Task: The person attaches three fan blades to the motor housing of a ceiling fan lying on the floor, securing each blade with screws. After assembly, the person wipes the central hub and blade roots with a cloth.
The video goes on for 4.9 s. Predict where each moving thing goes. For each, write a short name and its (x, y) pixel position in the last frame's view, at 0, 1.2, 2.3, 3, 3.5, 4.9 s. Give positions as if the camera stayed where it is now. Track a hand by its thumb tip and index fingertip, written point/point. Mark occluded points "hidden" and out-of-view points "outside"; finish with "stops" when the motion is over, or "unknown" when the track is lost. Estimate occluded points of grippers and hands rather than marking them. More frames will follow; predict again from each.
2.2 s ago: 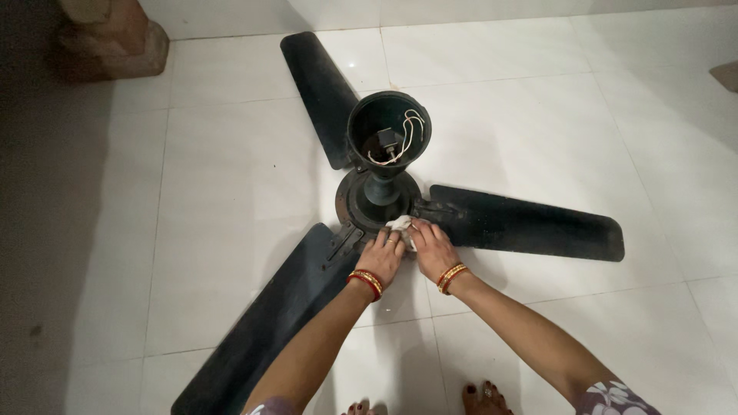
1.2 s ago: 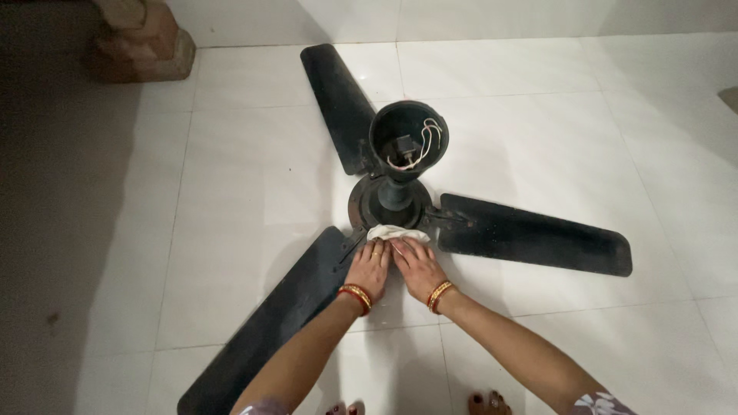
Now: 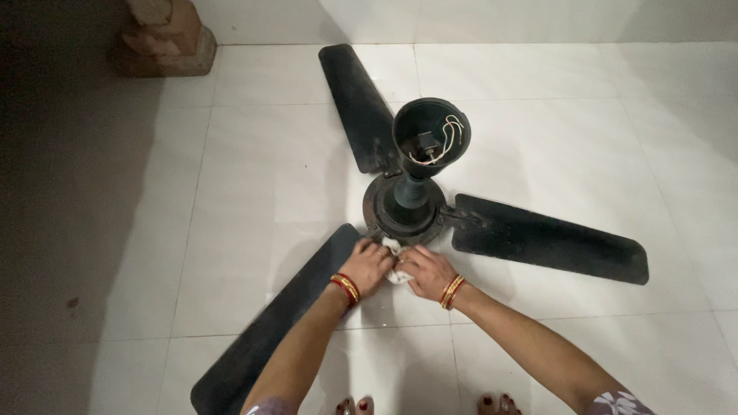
white cleaning cloth: (395, 261) (377, 189) (407, 241) hidden hidden (410, 251)
left hand: (380, 272)/(391, 260) (359, 231)/(350, 205) (364, 230)/(369, 207) (375, 168)/(374, 166) (380, 168)/(376, 170) (376, 214)/(360, 183)
right hand: (411, 277)/(399, 267) (370, 194)/(373, 174) (425, 247)/(413, 244) (436, 195)/(426, 183) (415, 190)/(427, 171) (418, 270)/(408, 271)

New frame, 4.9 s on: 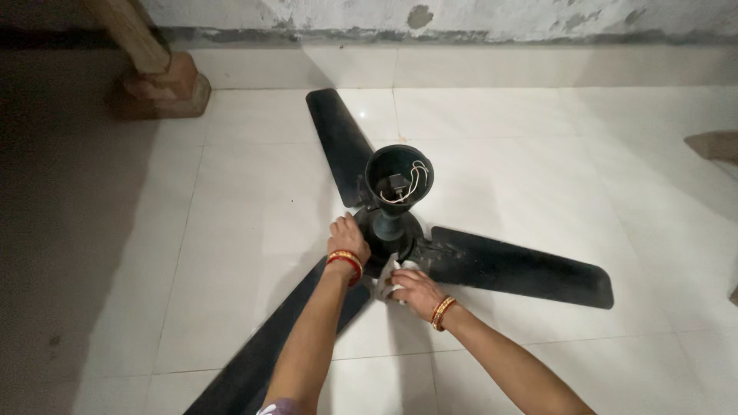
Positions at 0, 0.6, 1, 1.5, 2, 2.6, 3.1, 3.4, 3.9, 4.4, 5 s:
white cleaning cloth: (394, 277) (394, 252) (401, 253) (404, 242) (397, 269) (360, 265) (398, 266) (426, 253) (406, 273) (365, 272) (397, 277)
left hand: (363, 241)/(347, 212) (386, 262)/(377, 244) (386, 264)/(379, 265) (394, 263)/(389, 256) (369, 291)/(368, 287) (354, 296)/(354, 279) (396, 287)/(397, 280) (412, 282)/(414, 266) (387, 294)/(382, 281) (351, 299)/(344, 282) (393, 291)/(394, 283)
right hand: (403, 295)/(394, 296) (401, 265)/(400, 250) (418, 257)/(416, 247) (415, 247)/(421, 238) (383, 280)/(383, 271) (360, 294)/(355, 275) (408, 278)/(404, 279) (431, 272)/(431, 256) (397, 275)/(402, 272) (357, 295)/(353, 283) (404, 282)/(404, 275)

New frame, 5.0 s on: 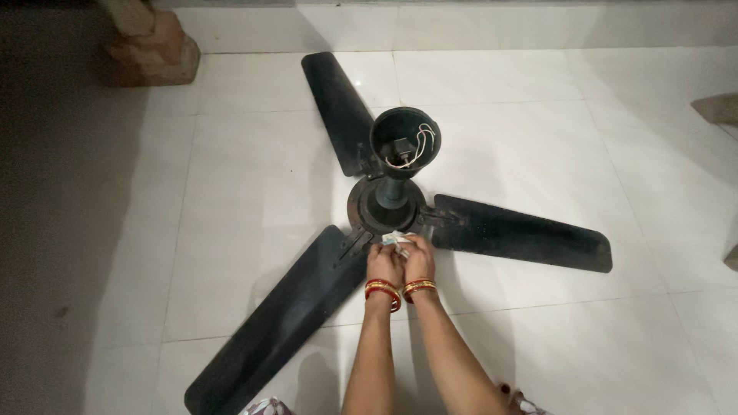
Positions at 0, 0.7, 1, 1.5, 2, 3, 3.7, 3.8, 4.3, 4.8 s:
white cleaning cloth: (398, 241) (417, 227) (409, 232) (386, 224) (384, 236) (415, 240) (414, 221) (414, 222) (405, 240) (379, 232)
left hand: (395, 254)/(395, 247) (405, 253)/(407, 238) (398, 255)/(398, 242) (378, 240)/(373, 225) (384, 249)/(381, 231) (398, 248)/(400, 238) (405, 242)/(399, 227) (406, 243)/(398, 229) (396, 259)/(392, 251) (359, 249)/(355, 234)
right hand: (405, 245)/(405, 239) (411, 238)/(414, 222) (406, 249)/(408, 231) (394, 241)/(391, 225) (391, 250)/(387, 239) (412, 251)/(408, 244) (411, 241)/(416, 218) (411, 241)/(415, 219) (404, 258)/(404, 238) (370, 248)/(369, 226)

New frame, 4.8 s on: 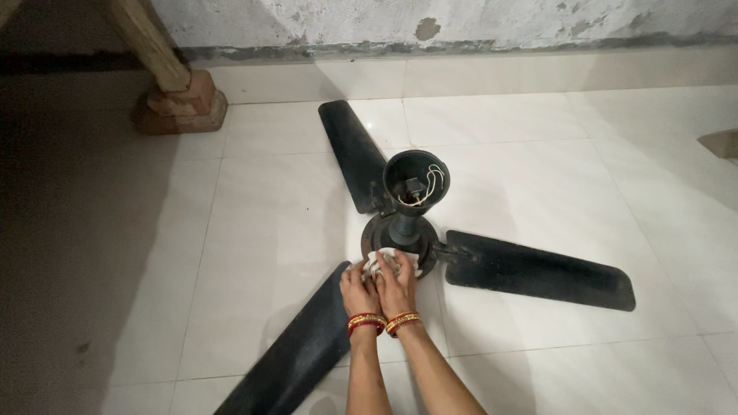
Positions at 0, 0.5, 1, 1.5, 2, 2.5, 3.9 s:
white cleaning cloth: (389, 261) (389, 264) (384, 275) (421, 254) (418, 253) stops
left hand: (368, 278)/(364, 263) (379, 282)/(373, 264) (389, 295)/(387, 281) (412, 272)/(411, 267) (413, 279)/(406, 264) (413, 281)/(408, 271) (405, 275)/(408, 270)
right hand: (380, 276)/(378, 254) (382, 280)/(378, 265) (401, 292)/(395, 281) (422, 273)/(420, 259) (414, 279)/(423, 256) (416, 281)/(419, 258) (412, 274)/(411, 258)

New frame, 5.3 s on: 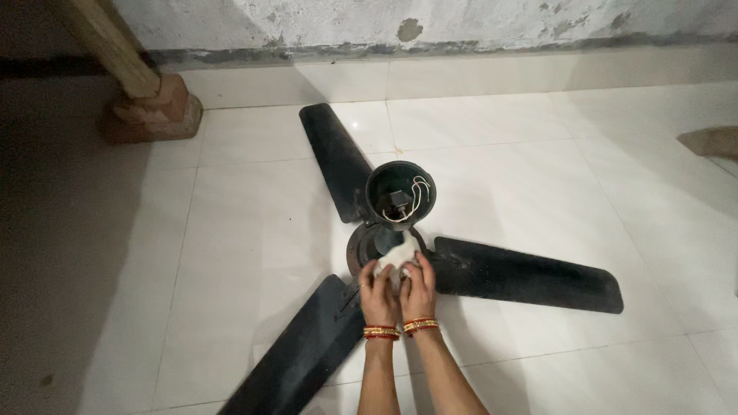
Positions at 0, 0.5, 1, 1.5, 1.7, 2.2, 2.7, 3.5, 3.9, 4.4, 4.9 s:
white cleaning cloth: (398, 256) (400, 263) (401, 282) (377, 271) (378, 276) (377, 277) (405, 283) (416, 254) (414, 262) (400, 274) (368, 270)
left hand: (388, 280)/(389, 266) (399, 294)/(393, 268) (392, 304)/(391, 292) (367, 294)/(363, 272) (371, 295)/(370, 277) (374, 295)/(370, 276) (390, 296)/(391, 290) (405, 287)/(405, 275) (405, 296)/(404, 281) (392, 300)/(376, 270) (369, 295)/(350, 266)
right hand: (409, 278)/(408, 265) (409, 284)/(407, 267) (401, 300)/(403, 289) (380, 286)/(373, 274) (382, 292)/(372, 278) (377, 281)/(381, 279) (410, 300)/(401, 287) (408, 280)/(419, 250) (411, 278)/(415, 257) (398, 297)/(393, 271) (384, 290)/(365, 277)

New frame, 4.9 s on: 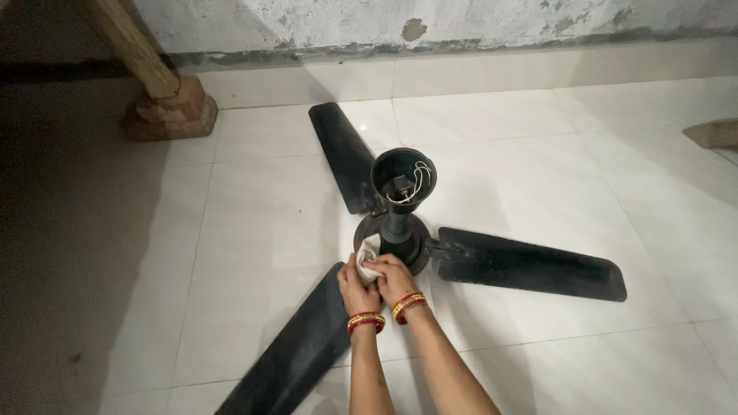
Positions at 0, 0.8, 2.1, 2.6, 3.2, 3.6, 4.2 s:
white cleaning cloth: (369, 258) (424, 257) (390, 268) (408, 265) (409, 265) (435, 257) (384, 266)
left hand: (370, 282)/(352, 254) (380, 279)/(371, 266) (370, 285)/(371, 276) (374, 284)/(373, 272) (383, 284)/(379, 275) (388, 286)/(382, 277) (373, 279)/(374, 273)
right hand: (384, 278)/(367, 265) (414, 277)/(413, 256) (387, 287)/(375, 274) (412, 289)/(406, 273) (405, 287)/(393, 275) (438, 271)/(436, 248) (383, 281)/(375, 265)

